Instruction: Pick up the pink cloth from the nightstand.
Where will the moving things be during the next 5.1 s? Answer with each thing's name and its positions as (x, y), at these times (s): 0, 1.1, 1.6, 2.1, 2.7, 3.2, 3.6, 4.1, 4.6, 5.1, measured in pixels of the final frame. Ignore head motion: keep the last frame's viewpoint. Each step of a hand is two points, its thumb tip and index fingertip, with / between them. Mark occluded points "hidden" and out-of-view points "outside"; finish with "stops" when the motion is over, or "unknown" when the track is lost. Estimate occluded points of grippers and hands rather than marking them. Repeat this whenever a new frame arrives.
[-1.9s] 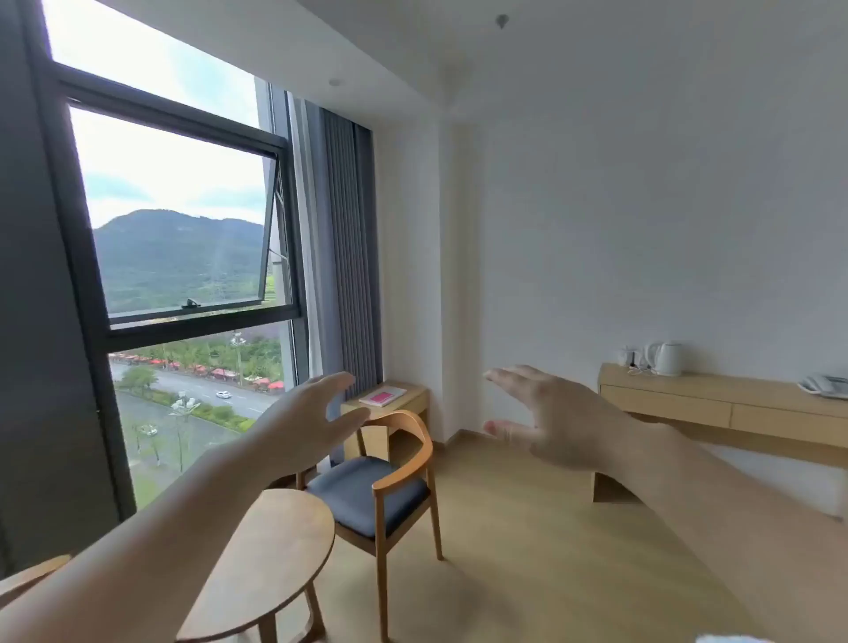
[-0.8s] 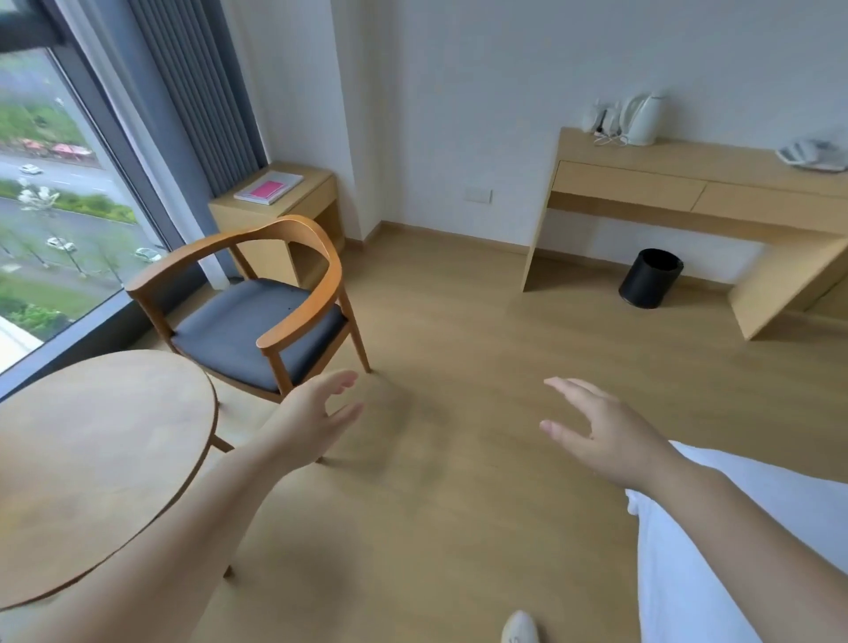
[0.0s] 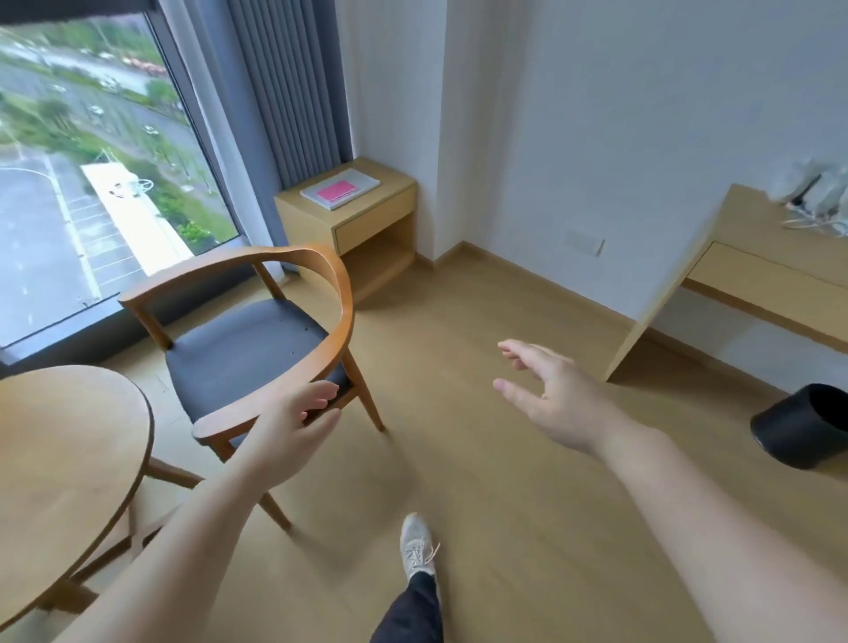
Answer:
pink cloth: (337, 191) (337, 191) (337, 191) (337, 191) (337, 191) (337, 191) (337, 188) (325, 163) (288, 67) (253, 24)
left hand: (336, 408)/(341, 387) (416, 155)/(414, 149) (372, 136)/(369, 133) (338, 127)/(334, 126) (328, 147)/(321, 146) (319, 186)/(317, 184) (320, 190)/(320, 191) (321, 174)/(321, 175) (271, 74)/(264, 63) (244, 29)/(239, 22)
right hand: (496, 380)/(495, 341) (482, 128)/(474, 122) (421, 110)/(413, 107) (375, 97)/(366, 95) (352, 130)/(343, 132) (348, 175)/(346, 180) (347, 182)/(350, 185) (330, 155)/(332, 158) (283, 60)/(284, 64) (239, 9)/(239, 13)

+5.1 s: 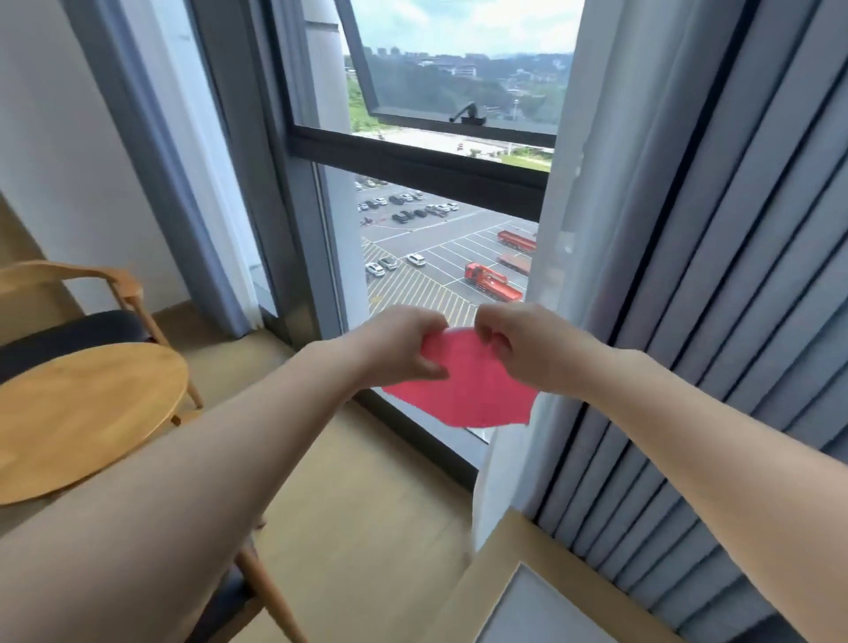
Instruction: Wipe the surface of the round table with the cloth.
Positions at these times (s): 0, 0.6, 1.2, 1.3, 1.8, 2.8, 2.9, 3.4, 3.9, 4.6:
pink cloth: (470, 381) outside hidden hidden hidden hidden outside outside outside outside
left hand: (444, 372)/(433, 357) outside unknown
right hand: (505, 332)/(483, 340) outside unknown

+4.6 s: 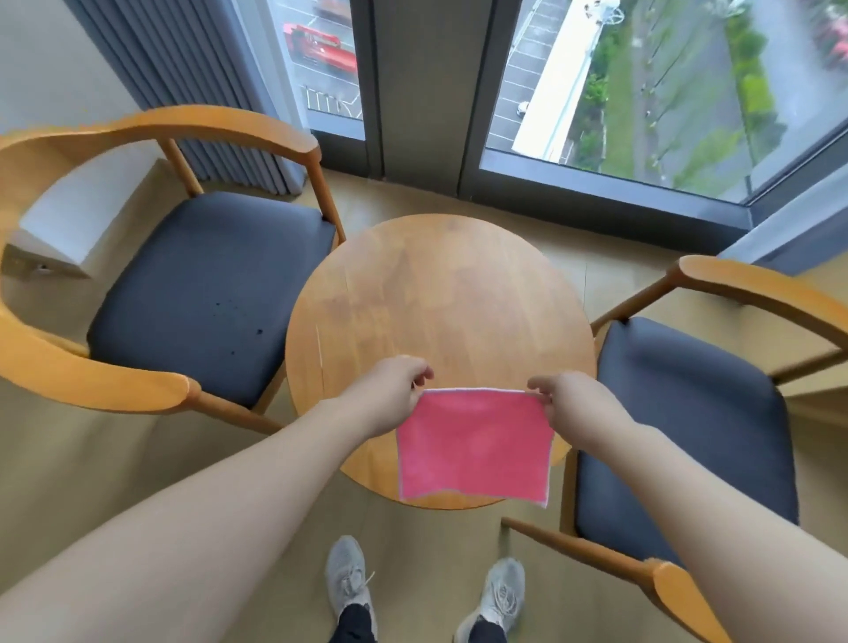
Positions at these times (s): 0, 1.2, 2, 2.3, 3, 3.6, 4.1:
pink cloth: (474, 444) (462, 461) (544, 388) (546, 368) (471, 387) (542, 353) (547, 325)
left hand: (418, 382)/(430, 372) (406, 389)/(398, 362) (414, 365)/(405, 339) stops
right hand: (550, 394)/(529, 387) (429, 477)/(439, 436) (520, 386)/(535, 359) (529, 367)/(548, 345) (443, 386)/(459, 358) (521, 348)/(533, 325) (535, 322)/(556, 304)

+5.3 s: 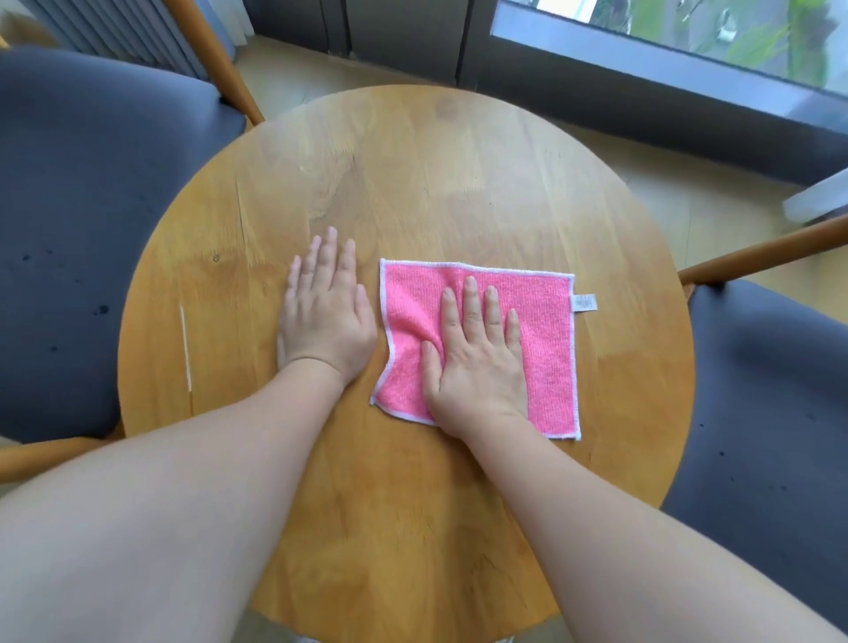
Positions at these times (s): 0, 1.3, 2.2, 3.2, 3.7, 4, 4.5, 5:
pink cloth: (477, 347) (550, 208) (473, 248) (403, 179) (440, 300) (441, 337) (377, 254) (290, 195)
left hand: (357, 288)/(341, 239) (363, 297)/(356, 253) (368, 291)/(364, 252) (357, 296)/(330, 245) (259, 367)/(238, 322) (228, 389)/(207, 339) (222, 395)/(205, 349) (219, 395)/(204, 349)
right hand: (429, 344)/(454, 288) (503, 198)/(531, 160) (429, 243)/(444, 196) (354, 191)/(363, 144) (391, 308)/(402, 253) (395, 349)/(407, 289) (327, 263)/(342, 208) (231, 204)/(251, 153)

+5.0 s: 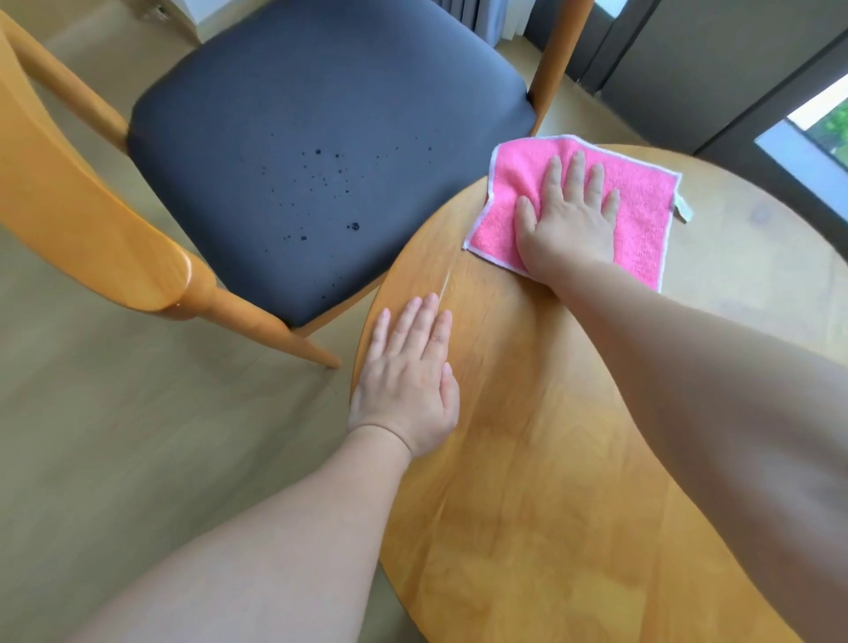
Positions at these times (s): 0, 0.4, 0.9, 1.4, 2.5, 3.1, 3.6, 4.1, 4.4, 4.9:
pink cloth: (574, 215) (544, 244) (571, 343) (603, 464) (498, 271) (496, 461) (511, 568) (437, 393) (426, 393) (457, 550)
left hand: (446, 364)/(440, 312) (443, 362)/(438, 308) (442, 359)/(436, 303) (448, 362)/(443, 304) (351, 412)/(349, 374) (312, 526)/(330, 490) (281, 538)/(305, 500) (243, 548)/(263, 514) (228, 572)/(252, 526) (270, 574)/(288, 539)
right hand: (525, 198)/(557, 159) (495, 236)/(514, 190) (524, 338)/(544, 286) (550, 455)/(575, 398) (443, 270)/(462, 217) (439, 467)/(456, 399) (446, 571)/(472, 490) (365, 402)/(394, 332) (353, 404)/(382, 335) (387, 585)/(394, 509)

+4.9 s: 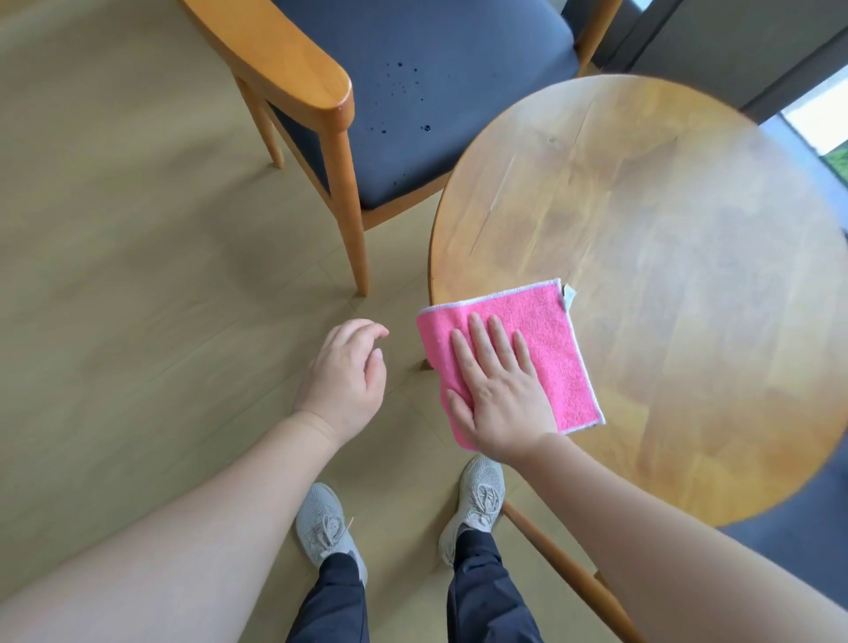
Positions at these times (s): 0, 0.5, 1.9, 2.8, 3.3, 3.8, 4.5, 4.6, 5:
pink cloth: (510, 363) (550, 403) (533, 322) (376, 275) (417, 285) (426, 246) (446, 184) (450, 170) (462, 136)
left hand: (368, 354)/(381, 336) (434, 338)/(441, 321) (532, 294)/(540, 278) (372, 250)/(362, 251) (444, 291)/(428, 294) (443, 244)/(429, 268) (462, 180)/(440, 208) (466, 168)/(447, 191) (481, 136)/(462, 169)
right hand: (450, 388)/(459, 334) (508, 422)/(508, 371) (583, 335)/(562, 318) (463, 313)/(445, 295) (559, 319)/(546, 305) (637, 309)/(619, 292) (629, 254)/(610, 239) (626, 249)/(608, 233) (660, 231)/(644, 215)

